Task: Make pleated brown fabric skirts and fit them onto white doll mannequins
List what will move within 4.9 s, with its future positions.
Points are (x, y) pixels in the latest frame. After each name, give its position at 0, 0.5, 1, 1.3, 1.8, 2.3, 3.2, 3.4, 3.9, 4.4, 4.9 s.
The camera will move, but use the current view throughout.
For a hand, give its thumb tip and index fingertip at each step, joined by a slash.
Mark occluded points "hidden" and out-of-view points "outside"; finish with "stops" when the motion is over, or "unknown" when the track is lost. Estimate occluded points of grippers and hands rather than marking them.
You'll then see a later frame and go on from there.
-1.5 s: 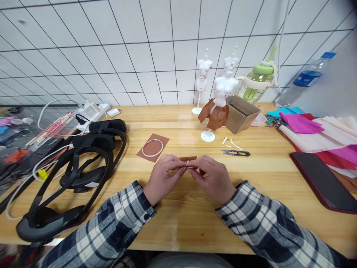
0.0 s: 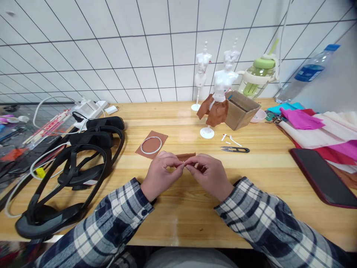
small white tape piece: (184, 164) (185, 165) (185, 165) (185, 166) (192, 161) (211, 145) hidden hidden hidden hidden hidden
left hand: (183, 164)/(184, 168) (182, 167)/(183, 171) (184, 165)/(183, 170) (184, 166)/(183, 171) (186, 168)/(190, 168) (184, 169)/(188, 170) (184, 168)/(188, 169) (184, 169)/(189, 168) (185, 169)/(189, 169) (187, 170)/(192, 168) (184, 164)/(187, 159)
right hand: (188, 167)/(185, 166) (188, 170)/(187, 169) (188, 168)/(185, 167) (189, 168)/(187, 168) (196, 160)/(198, 160) (211, 146)/(212, 145) (220, 141)/(217, 138) (203, 152)/(200, 151) (189, 166)/(188, 166) (193, 166)/(195, 168) (196, 156)/(197, 133)

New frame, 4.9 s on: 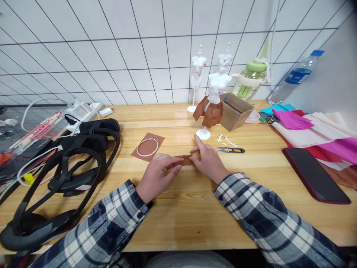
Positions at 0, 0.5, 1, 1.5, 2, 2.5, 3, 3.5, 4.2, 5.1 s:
pleated brown fabric strip: (184, 160) (179, 169) (178, 168) (179, 172) (178, 171) (178, 171) (178, 171) (183, 172) stops
left hand: (181, 166)/(183, 160) (182, 170)/(183, 168) (182, 171)/(183, 165) (181, 169)/(183, 171) (183, 169)/(184, 170) (181, 167)/(181, 168) (182, 168)/(182, 170) (183, 172)/(185, 170) (177, 171)/(179, 171) (177, 172)/(179, 171)
right hand: (192, 157)/(194, 135) (189, 169)/(182, 149) (189, 169)/(187, 145) (188, 168)/(186, 169) (187, 167)/(185, 168) (189, 170)/(180, 168) (191, 162)/(184, 161) (189, 170)/(186, 171) (195, 168)/(191, 169) (196, 170)/(190, 168)

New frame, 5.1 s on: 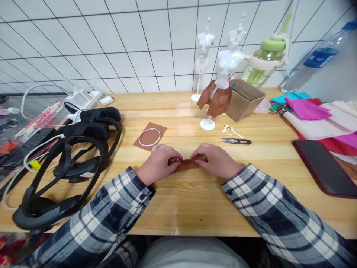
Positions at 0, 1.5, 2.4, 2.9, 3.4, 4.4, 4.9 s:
pleated brown fabric strip: (187, 164) (187, 162) (186, 162) (187, 147) (186, 158) stops
left hand: (179, 162)/(182, 162) (174, 161)/(179, 161) (174, 164)/(180, 165) (171, 148)/(171, 141) (180, 161)/(180, 159) (177, 155)/(177, 157) (177, 154)/(180, 156)
right hand: (198, 160)/(193, 159) (202, 157)/(195, 154) (198, 157)/(196, 155) (202, 147)/(202, 149) (199, 159)/(195, 160) (199, 155)/(199, 156) (200, 155)/(200, 154)

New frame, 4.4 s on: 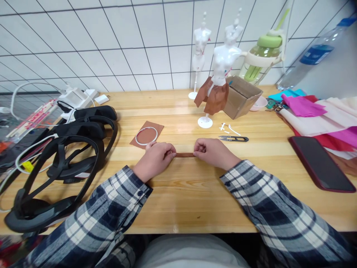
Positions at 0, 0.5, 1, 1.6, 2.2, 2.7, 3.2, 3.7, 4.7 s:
pleated brown fabric strip: (185, 155) (184, 155) (186, 151) (186, 152) (186, 148) (188, 148) (191, 165) (184, 161) (184, 161)
thin white tape roll: (146, 136) (146, 136) (146, 136) (146, 136) (146, 136) (146, 136) (147, 134) (147, 131) (174, 146)
left hand: (174, 154)/(175, 156) (174, 153)/(177, 155) (174, 153)/(175, 154) (179, 157)/(179, 154) (178, 153)/(177, 157) (178, 154)/(178, 157) (161, 144)/(160, 139) (148, 137)/(147, 139) (180, 163)/(185, 160)
right hand: (197, 154)/(197, 154) (198, 153)/(198, 152) (196, 154)/(192, 150) (194, 151)/(189, 153) (196, 145)/(190, 137) (195, 147)/(196, 150) (198, 152)/(198, 154) (201, 143)/(196, 139) (185, 159)/(185, 150)

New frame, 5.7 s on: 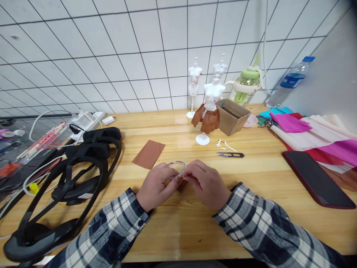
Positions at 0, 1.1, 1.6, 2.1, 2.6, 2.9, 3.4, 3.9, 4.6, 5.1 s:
thin white tape roll: (176, 170) (147, 155) stops
small white tape piece: hidden hidden (187, 182) (184, 165) (185, 167) (182, 174) (180, 174) (184, 174) (220, 141) (218, 142)
left hand: (179, 176)/(180, 180) (175, 170)/(174, 164) (183, 184)/(186, 185) (179, 174)/(187, 168) (182, 177)/(189, 173) (182, 176)/(183, 177) (181, 176)/(181, 178) (182, 177)/(183, 178) (179, 176)/(182, 175) (178, 177)/(184, 176)
right hand: (186, 175)/(185, 178) (188, 171)/(189, 174) (189, 171)/(189, 172) (188, 172)/(184, 170) (188, 171)/(187, 172) (184, 174)/(184, 177) (183, 179)/(181, 176) (187, 174)/(188, 175) (226, 142)/(222, 140) (192, 167)/(189, 166)

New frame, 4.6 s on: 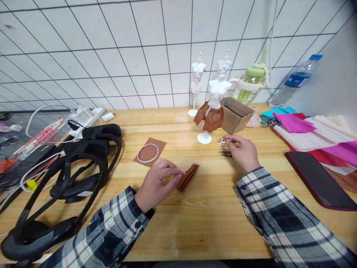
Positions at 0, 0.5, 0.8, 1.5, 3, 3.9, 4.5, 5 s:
pleated brown fabric strip: (188, 177) (188, 177) (188, 177) (188, 177) (188, 171) (174, 195) (184, 178) (187, 177)
left hand: (181, 175)/(184, 174) (180, 176)/(186, 175) (181, 178)/(185, 178) (192, 190)/(184, 171) (176, 175)/(177, 179) (186, 182)/(188, 187) (186, 179)/(183, 183) (183, 180)/(184, 182)
right hand: (228, 141)/(224, 139) (195, 166)/(191, 165) (187, 175)/(185, 174) (199, 161)/(195, 146) (200, 167)/(197, 143) (192, 183)/(184, 172) (192, 179)/(189, 156) (190, 177)/(189, 156)

